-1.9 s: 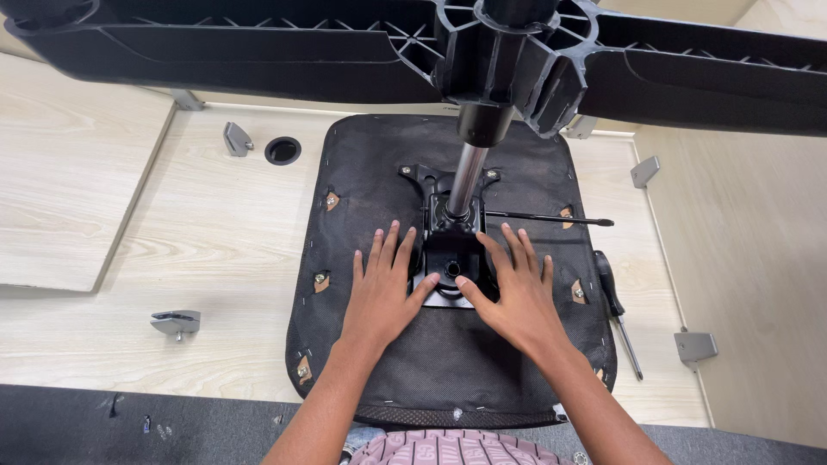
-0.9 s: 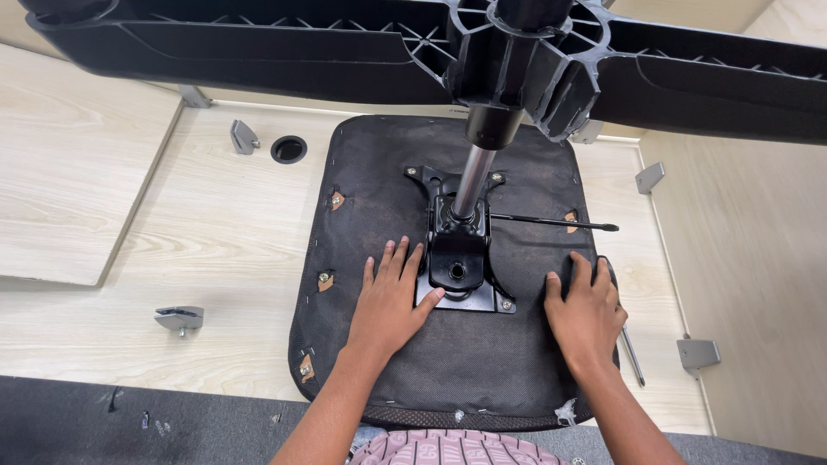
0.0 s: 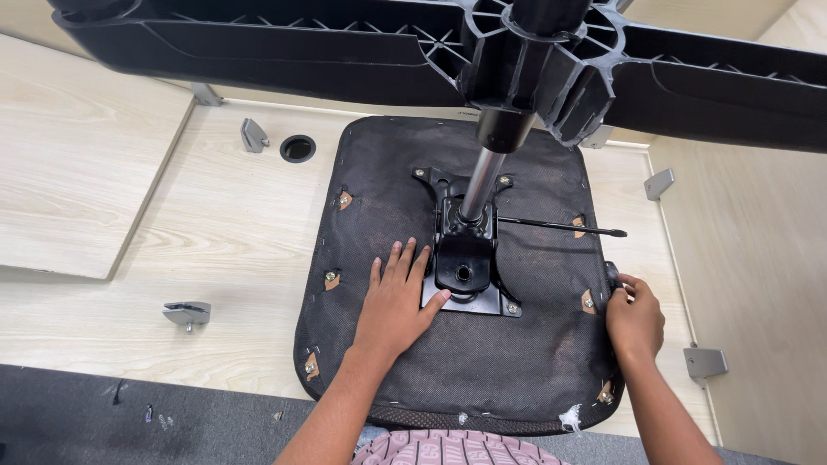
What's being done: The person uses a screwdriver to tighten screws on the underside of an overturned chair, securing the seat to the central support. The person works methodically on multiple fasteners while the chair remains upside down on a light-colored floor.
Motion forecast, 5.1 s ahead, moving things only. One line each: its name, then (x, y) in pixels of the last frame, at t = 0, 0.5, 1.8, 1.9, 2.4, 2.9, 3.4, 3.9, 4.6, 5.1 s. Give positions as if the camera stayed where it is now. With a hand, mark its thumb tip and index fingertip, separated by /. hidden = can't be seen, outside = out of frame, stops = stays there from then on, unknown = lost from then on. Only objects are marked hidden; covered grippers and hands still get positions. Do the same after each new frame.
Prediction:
black-handled screwdriver: (623, 314) (623, 310) (635, 270) (622, 273) (558, 279) (527, 280) (571, 260) (580, 263) (559, 271) (568, 269)
left hand: (448, 290)/(423, 249) (447, 291)/(422, 251) (450, 297)/(420, 252) (456, 296)/(436, 268) (484, 324)/(487, 301) (493, 325)/(504, 302) (506, 323)/(507, 307) (513, 320)/(510, 309) (518, 311)/(517, 299) (519, 307)/(522, 300)
right hand: (620, 292)/(622, 279) (612, 305)/(620, 296) (609, 258)/(635, 278) (599, 262)/(617, 276) (560, 243)/(550, 278) (543, 252)/(523, 274) (564, 247)/(554, 265) (571, 253)/(560, 268) (529, 270)/(549, 234) (543, 263)/(565, 256)

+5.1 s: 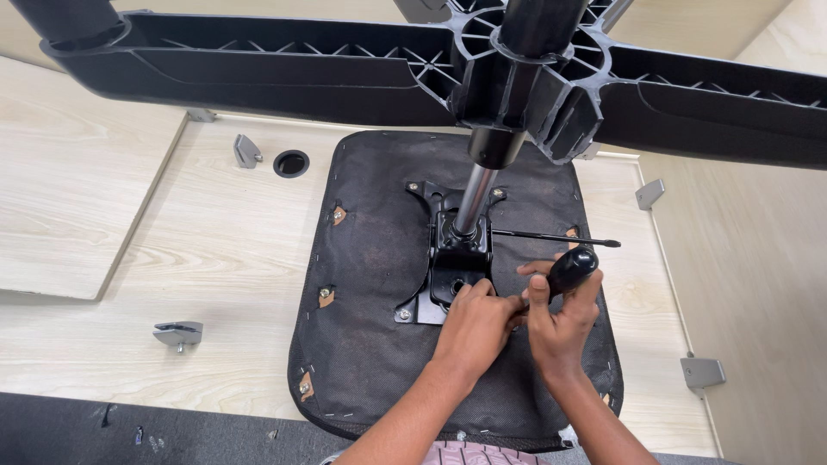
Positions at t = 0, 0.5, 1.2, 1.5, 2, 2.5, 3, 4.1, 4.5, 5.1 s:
left hand: (514, 316)/(516, 309) (529, 318)/(526, 310) (521, 325)/(523, 304) (521, 327)/(517, 310) (519, 322)/(511, 314) (514, 321)/(514, 312) (507, 328)/(508, 308) (505, 328)/(504, 314) (501, 337)/(499, 296) (501, 335)/(499, 295)
right hand: (535, 273)/(557, 265) (546, 262)/(574, 228) (553, 261)/(600, 225) (558, 264)/(600, 232) (558, 251)/(609, 230) (562, 251)/(613, 230) (576, 248)/(627, 229) (562, 264)/(599, 226) (546, 259)/(573, 229) (561, 266)/(576, 230)

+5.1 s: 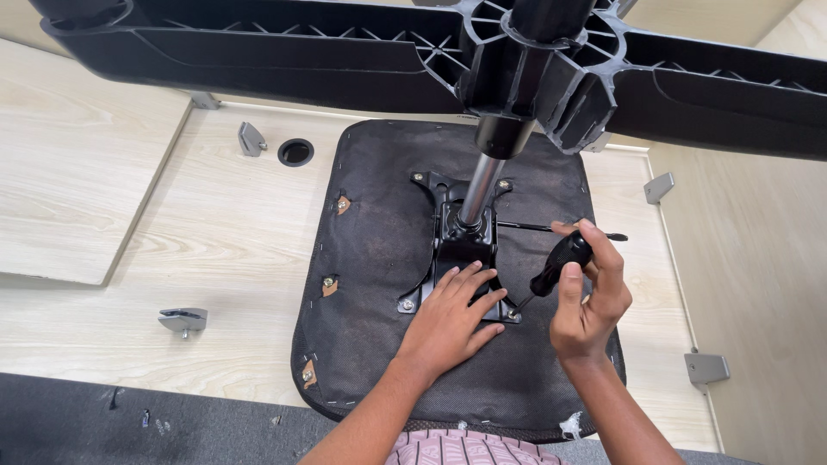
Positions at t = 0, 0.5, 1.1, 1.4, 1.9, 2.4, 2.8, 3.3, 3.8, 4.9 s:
left hand: (504, 329)/(503, 290) (505, 330)/(504, 289) (505, 330)/(503, 302) (505, 328)/(503, 308) stops
right hand: (568, 261)/(585, 225) (562, 260)/(587, 229) (555, 253)/(588, 231) (573, 259)/(593, 229) (552, 254)/(583, 223) (554, 248)/(582, 224) (549, 248)/(583, 227) (560, 253)/(588, 222) (574, 263)/(601, 227) (552, 258)/(589, 235)

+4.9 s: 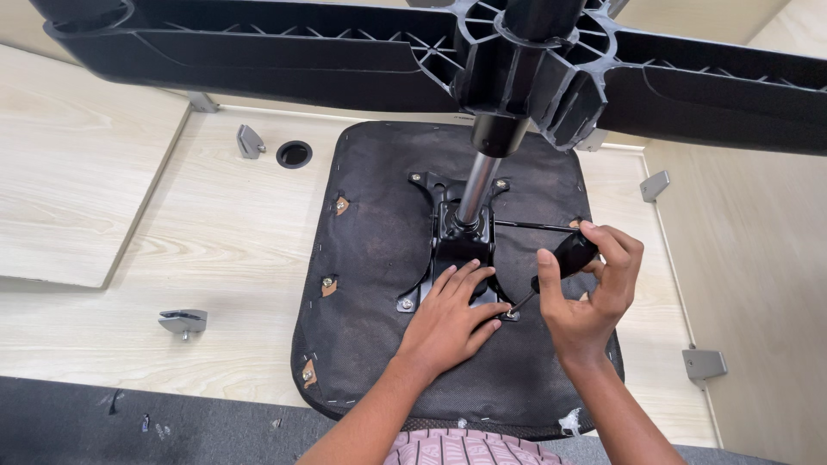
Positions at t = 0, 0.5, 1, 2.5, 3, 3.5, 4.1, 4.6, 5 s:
right hand: (548, 254)/(585, 231) (553, 246)/(588, 221) (545, 250)/(589, 223) (547, 247)/(580, 219) (541, 253)/(575, 220) (537, 253)/(571, 218) (541, 254)/(574, 217) (543, 249)/(575, 215) (539, 257)/(573, 223)

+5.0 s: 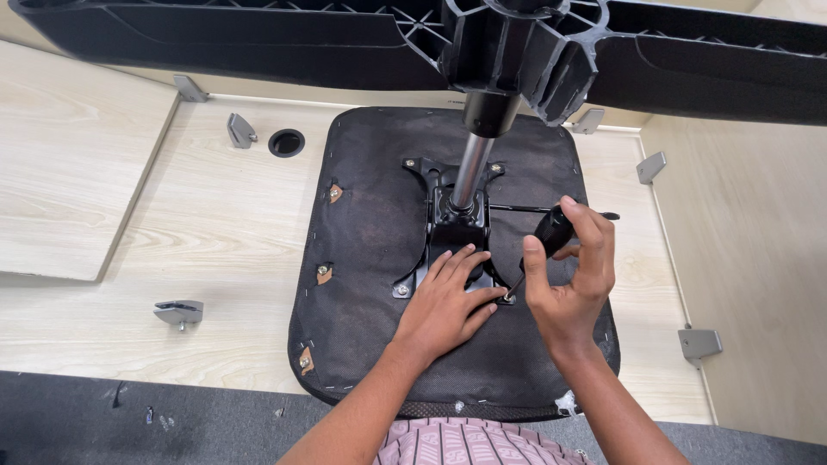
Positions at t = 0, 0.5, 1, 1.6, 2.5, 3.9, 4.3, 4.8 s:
right hand: (532, 238)/(566, 202) (531, 238)/(569, 203) (551, 238)/(571, 199) (546, 235)/(574, 197) (555, 237)/(591, 197) (539, 228)/(572, 197) stops

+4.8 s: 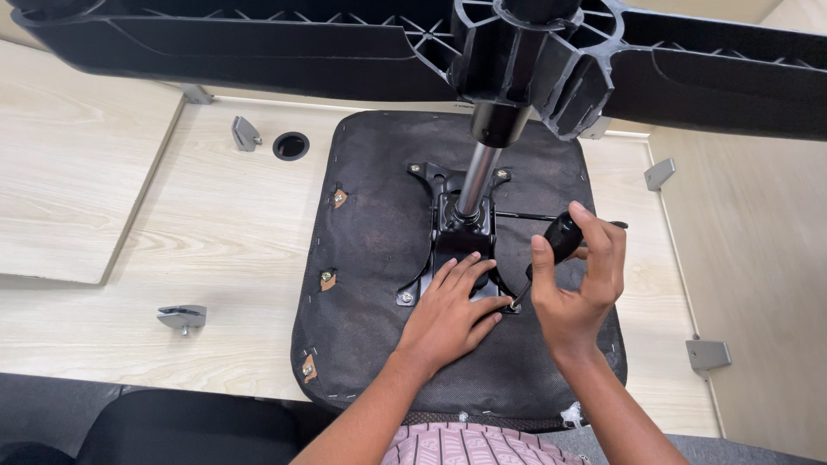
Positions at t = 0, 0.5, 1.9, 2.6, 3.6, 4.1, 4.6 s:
right hand: (542, 238)/(576, 207) (548, 235)/(577, 202) (543, 236)/(577, 209) (559, 243)/(583, 206) (565, 241)/(584, 204) (550, 240)/(585, 212) (547, 239)/(580, 211)

